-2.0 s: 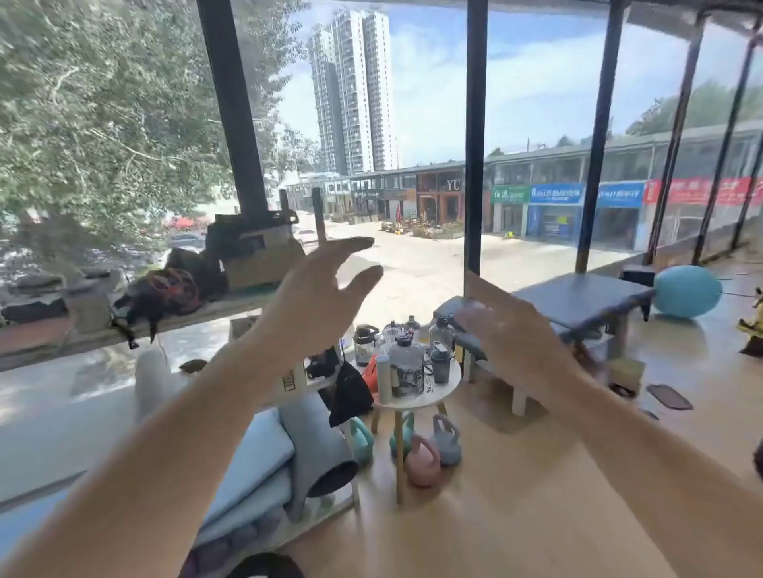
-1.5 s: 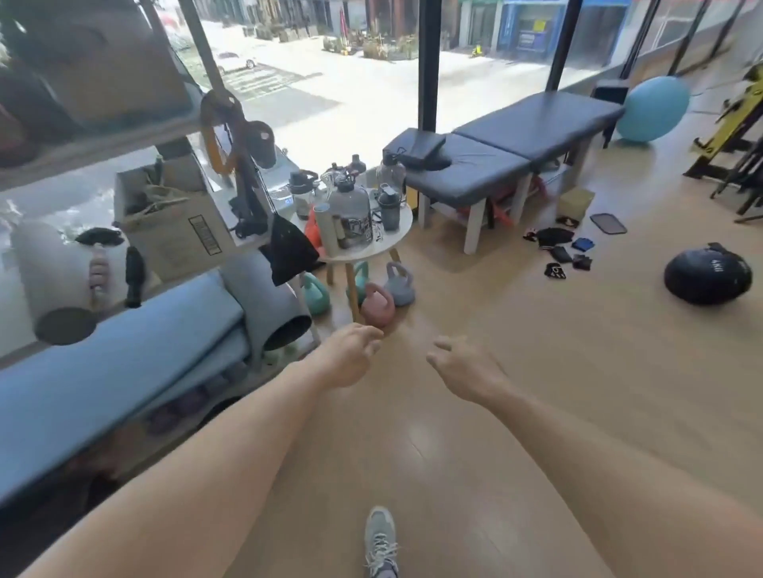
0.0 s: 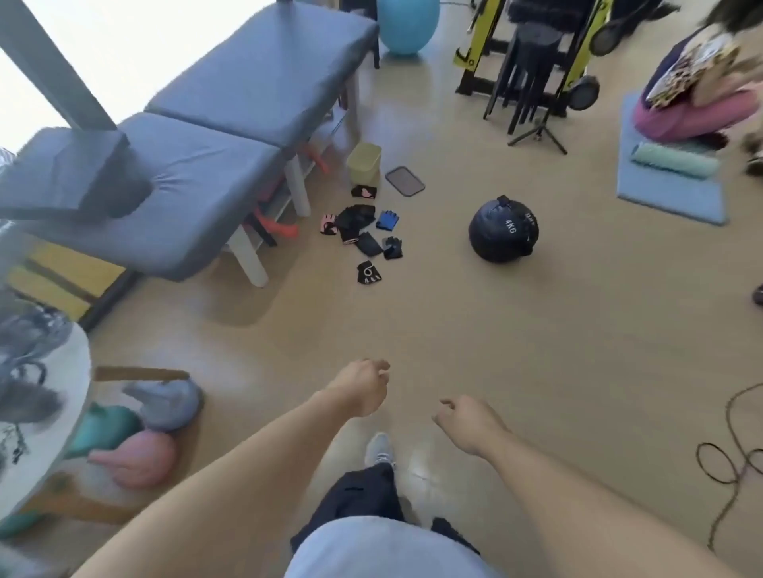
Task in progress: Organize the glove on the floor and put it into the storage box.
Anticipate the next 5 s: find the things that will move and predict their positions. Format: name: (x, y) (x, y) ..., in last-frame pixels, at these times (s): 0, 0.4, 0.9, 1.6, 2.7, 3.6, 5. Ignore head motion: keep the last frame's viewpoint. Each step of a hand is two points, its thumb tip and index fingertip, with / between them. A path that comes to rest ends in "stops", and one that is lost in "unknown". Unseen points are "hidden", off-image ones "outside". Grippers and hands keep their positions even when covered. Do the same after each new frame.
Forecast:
blue fingerless glove: (392, 248) (392, 248) (392, 248) (392, 248) (392, 248) (392, 248) (402, 222)
left hand: (381, 372)/(386, 365) (449, 250)/(451, 250) (474, 155)/(469, 159) (418, 91)/(414, 96) (395, 153)/(388, 158) (393, 240)/(385, 238) (405, 219)/(397, 224)
right hand: (440, 416)/(442, 405) (487, 286)/(486, 284) (511, 179)/(509, 181) (434, 107)/(430, 110) (397, 150)/(392, 156) (376, 213)/(370, 216) (396, 172)/(388, 174)

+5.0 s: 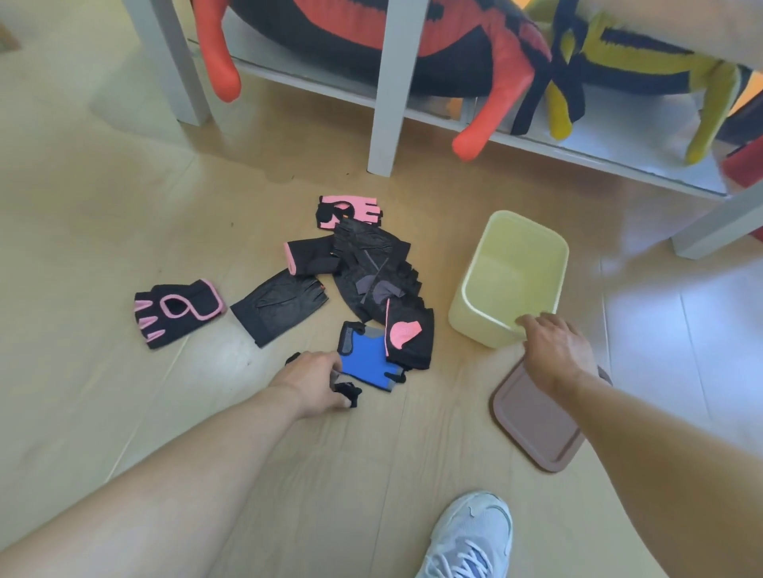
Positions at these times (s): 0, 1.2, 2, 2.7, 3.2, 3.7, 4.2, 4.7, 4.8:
blue fingerless glove: (368, 358) (351, 353) (325, 323) (312, 377) (331, 352) (319, 374) (333, 333) (319, 343) (324, 341)
blue fingerless glove: (330, 385) (336, 366) (308, 239) (289, 301) (307, 255) (288, 284) (315, 314) (306, 303) (317, 325)
left hand: (353, 398)/(340, 371) (299, 353)/(298, 368) (285, 275)/(326, 262) (309, 291)/(316, 313) (291, 272)/(287, 276) (282, 274)/(289, 272) (294, 298)/(317, 291) (298, 271)/(312, 281) (306, 279)/(320, 292)
right hand: (540, 341)/(523, 315) (379, 356)/(378, 365) (316, 268)/(323, 282) (313, 352)/(349, 341) (328, 310)/(329, 313) (311, 354)/(320, 333) (342, 290)/(348, 282) (323, 303)/(317, 287) (317, 299)/(333, 278)

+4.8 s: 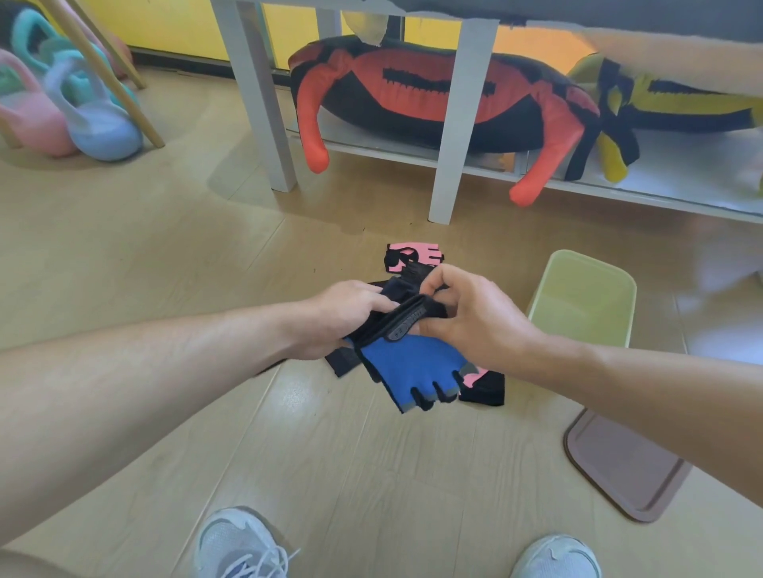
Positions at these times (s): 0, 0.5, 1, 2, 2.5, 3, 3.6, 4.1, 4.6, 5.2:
pale green storage box: (582, 305) (582, 305) (582, 305) (582, 305) (582, 305) (582, 305) (509, 362) (510, 362) (516, 365) (525, 371)
blue fingerless glove: (415, 360) (419, 370) (416, 377) (441, 369) (617, 263) (527, 323) (485, 383) (488, 384) (487, 382) (497, 372)
blue fingerless glove: (399, 352) (410, 364) (410, 372) (438, 372) (618, 261) (527, 319) (485, 383) (488, 384) (487, 382) (497, 372)
left hand: (398, 309)/(409, 320) (419, 330)/(428, 341) (419, 349)/(416, 351) (451, 317)/(450, 309) (470, 306)/(471, 270) (473, 332)/(465, 323) (438, 364)/(440, 366) (439, 362)/(440, 367) (446, 370)/(445, 376) (457, 378)/(458, 391)
right hand: (409, 324)/(424, 306) (407, 331)/(425, 309) (414, 333)/(427, 329) (458, 345)/(472, 338) (623, 256)/(631, 253) (522, 339)/(526, 338) (493, 378)/(486, 375) (498, 357)/(508, 369) (516, 370)/(517, 370) (501, 402)/(493, 372)

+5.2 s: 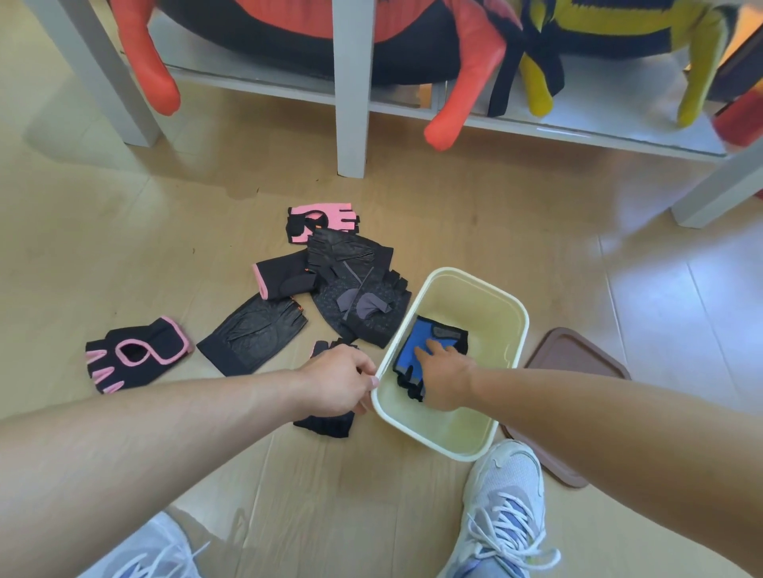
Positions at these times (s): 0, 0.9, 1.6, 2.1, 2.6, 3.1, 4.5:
pale green storage box: (452, 362) (482, 341) stops
blue fingerless glove: (426, 353) (443, 344) stops
blue fingerless glove: (426, 353) (440, 344) stops
black glove with pink patch: (328, 411) (331, 388) (327, 389) (354, 450) (377, 400) (345, 358) (311, 552)
black glove with orange fingertips: (252, 334) (252, 334) (252, 334) (268, 427) (262, 434) (256, 348) (277, 340)
black gloves with gray palm pads: (364, 305) (364, 305) (364, 305) (364, 305) (364, 305) (364, 305) (337, 387)
left hand: (376, 376)/(378, 390) (319, 404)/(321, 381) (254, 418)/(261, 373) (243, 463)/(256, 398) (237, 412)/(240, 377) (228, 347)/(218, 355) (267, 356)/(252, 367)
right hand: (433, 387)/(423, 350) (486, 291)/(466, 305) (364, 417)/(326, 395) (361, 430)/(356, 411) (396, 383)/(388, 367) (349, 343)/(362, 349) (322, 341)/(332, 356)

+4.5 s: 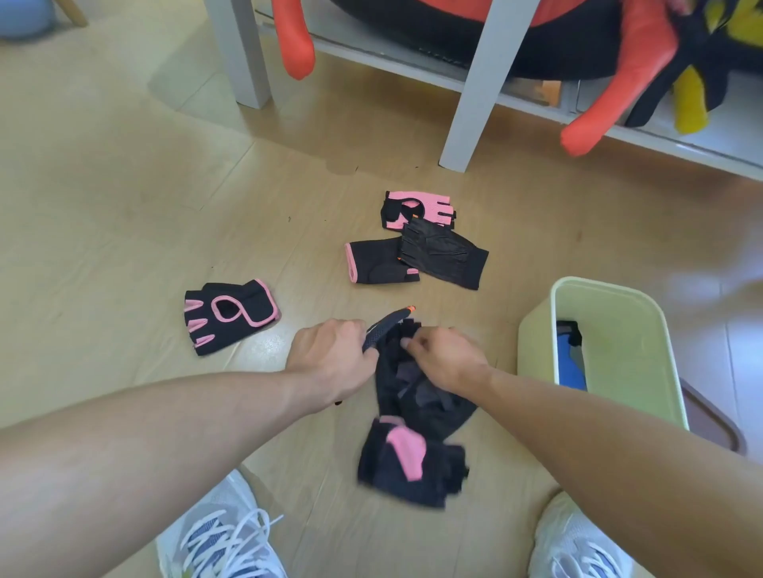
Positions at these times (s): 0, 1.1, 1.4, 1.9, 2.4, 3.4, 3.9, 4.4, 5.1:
black glove with pink patch: (411, 461) (411, 461) (411, 461) (411, 461) (395, 436) (441, 428) stops
black glove with orange fingertips: (385, 329) (404, 377) (400, 332) (410, 353) (403, 317) (474, 296) (473, 328) (480, 342) (479, 347)
black glove with orange fingertips: (444, 253) (431, 288) (419, 330) (412, 346) (404, 310) (470, 291) (468, 324) (476, 338) (476, 343)
black gloves with gray palm pads: (421, 387) (612, 409) stops
left hand: (365, 342)/(353, 351) (392, 346)/(407, 339) (397, 310)/(418, 331) (382, 358)/(376, 351) (377, 319)/(374, 316) (452, 272)/(465, 273) (453, 311)/(468, 299) (458, 309)/(468, 308) (453, 321)/(463, 316)
right hand: (410, 336)/(416, 353) (468, 298)/(458, 301) (445, 343)/(434, 351) (399, 532)/(365, 500) (416, 425)/(414, 420) (494, 276)/(509, 265) (480, 302)/(487, 306) (490, 316)/(494, 318) (486, 322)/(496, 313)

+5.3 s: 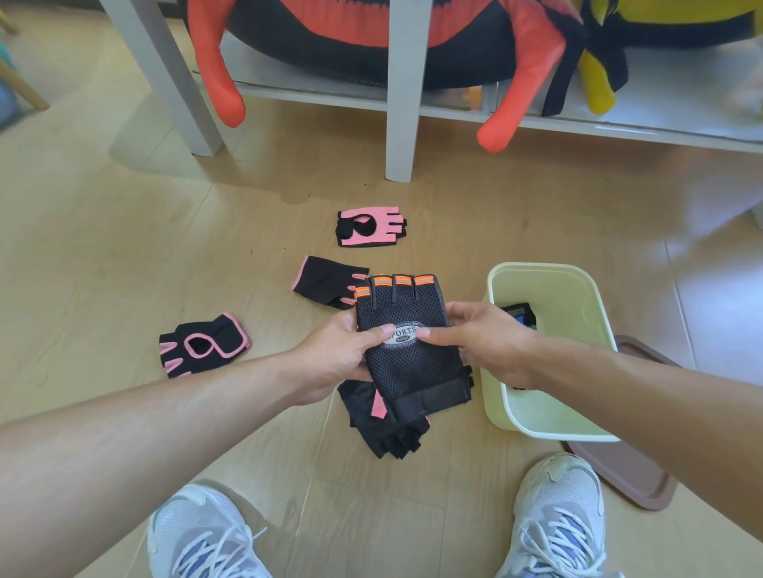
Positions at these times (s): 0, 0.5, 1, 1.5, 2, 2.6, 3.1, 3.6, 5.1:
black glove with orange fingertips: (410, 344) (555, 308) (458, 332) (462, 352) (573, 354) (534, 364) (527, 353) (527, 353) hidden
black glove with orange fingertips: (410, 342) (554, 306) (456, 330) (460, 352) (571, 354) (532, 364) (525, 352) stops
left hand: (394, 323)/(405, 318) (449, 362)/(456, 313) (445, 302)/(450, 304) (454, 339)/(463, 323) (480, 401)/(512, 341) (466, 409)/(513, 360) (464, 404)/(511, 360) (459, 405)/(513, 360) (261, 381)/(272, 350)
right hand: (419, 333)/(416, 321) (571, 290)/(567, 286) (492, 364)/(483, 348) (475, 317)/(471, 300) (553, 312)/(553, 304) (518, 330)/(509, 314) (527, 309)/(530, 291) (507, 377)/(497, 327) (402, 397)/(404, 395)

